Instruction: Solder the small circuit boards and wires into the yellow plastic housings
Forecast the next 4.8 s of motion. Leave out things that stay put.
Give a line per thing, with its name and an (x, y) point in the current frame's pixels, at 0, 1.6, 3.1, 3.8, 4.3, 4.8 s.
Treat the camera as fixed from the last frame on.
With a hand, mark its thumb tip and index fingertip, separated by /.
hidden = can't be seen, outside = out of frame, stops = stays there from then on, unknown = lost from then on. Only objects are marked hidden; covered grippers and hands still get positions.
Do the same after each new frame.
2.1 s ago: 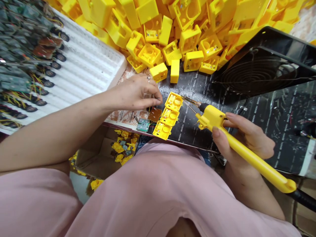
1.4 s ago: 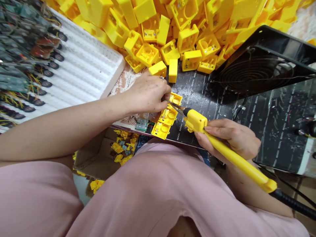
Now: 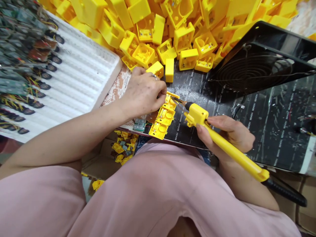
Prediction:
yellow soldering gun: (210, 130) (272, 147) (193, 100) (199, 104) (194, 78) (198, 77)
yellow plastic housing: (156, 70) (156, 70) (156, 70) (150, 125) (163, 123) (166, 125)
yellow plastic housing: (169, 70) (169, 70) (174, 112) (171, 112) (175, 110) (176, 110)
yellow plastic housing: (188, 59) (188, 59) (188, 59) (188, 59) (180, 93) (182, 97)
left hand: (162, 92)/(166, 95) (148, 125)/(152, 123) (154, 98)/(154, 91) (147, 132)/(158, 123) (158, 126)/(161, 119) (160, 126)/(175, 120)
right hand: (191, 126)/(203, 126) (252, 149)/(298, 115) (169, 120)/(174, 106) (176, 120)/(180, 108) (183, 92)/(177, 84) (188, 94)/(180, 85)

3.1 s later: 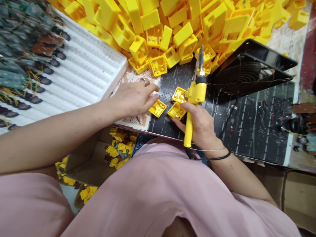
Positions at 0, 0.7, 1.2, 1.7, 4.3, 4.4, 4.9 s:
yellow soldering gun: (195, 100) (200, 104) (195, 82) (198, 81) hidden (244, 136) (246, 141)
yellow plastic housing: (157, 109) (155, 122) (166, 121) (170, 122) (175, 124) stops
small wired circuit board: hidden hidden hidden hidden hidden (143, 120) (150, 121)
left hand: (157, 98)/(156, 92) (151, 131)/(161, 122) (160, 124)/(163, 118) (163, 124)/(177, 119) (140, 116)/(145, 112) (144, 112)/(143, 114) (162, 120)/(160, 123)
right hand: (173, 119)/(177, 105) (179, 118)/(183, 107) (185, 94)/(179, 86) (189, 95)/(182, 87) unknown

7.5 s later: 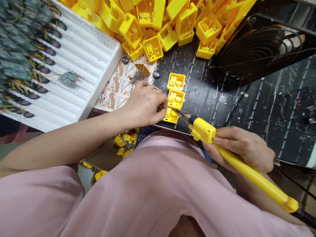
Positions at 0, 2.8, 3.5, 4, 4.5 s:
yellow soldering gun: (220, 147) hidden hidden (235, 123) (237, 124)
small wired circuit board: (142, 69) (119, 43) (132, 88) (132, 88) (135, 92)
small wired circuit board: hidden (129, 26) (134, 71) stops
left hand: (162, 107)/(160, 111) outside/(117, 13) (118, 69)/(129, 65) (124, 71)/(127, 65) (136, 91)/(137, 99)

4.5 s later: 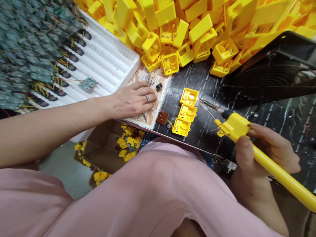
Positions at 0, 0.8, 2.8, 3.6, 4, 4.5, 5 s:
yellow soldering gun: (249, 146) (251, 145) (242, 148) (244, 150) (243, 152) (234, 153) (251, 148)
left hand: (149, 100)/(148, 106) (167, 105)/(168, 108) (176, 96)/(175, 99) (178, 107)/(176, 111) (175, 111)/(171, 115) stops
right hand: (231, 135)/(247, 125) (233, 136)/(247, 125) (223, 137)/(234, 128) (224, 141)/(244, 130) (221, 145)/(228, 136) (210, 145)/(224, 152) (224, 139)/(242, 134)

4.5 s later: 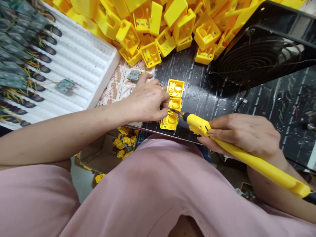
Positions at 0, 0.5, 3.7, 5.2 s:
yellow soldering gun: (220, 142) (237, 135) hidden (231, 117)
left hand: (164, 106)/(160, 110) (164, 106)/(160, 110) (166, 90)/(169, 84) (168, 78)/(173, 79)
right hand: (196, 136)/(210, 142) (211, 129)/(227, 122) unknown

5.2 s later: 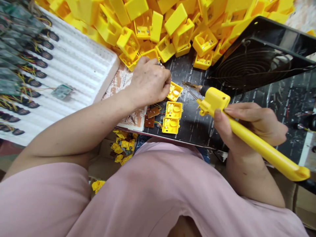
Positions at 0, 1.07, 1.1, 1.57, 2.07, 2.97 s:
yellow soldering gun: (230, 120) (238, 133) (238, 133) (247, 134) (221, 116) (190, 94)
yellow plastic housing: hidden hidden hidden (174, 71) (182, 111) (180, 103)
right hand: (208, 111)/(214, 117) (220, 123)/(238, 116) (220, 123)/(239, 115) (231, 123)/(250, 114) unknown

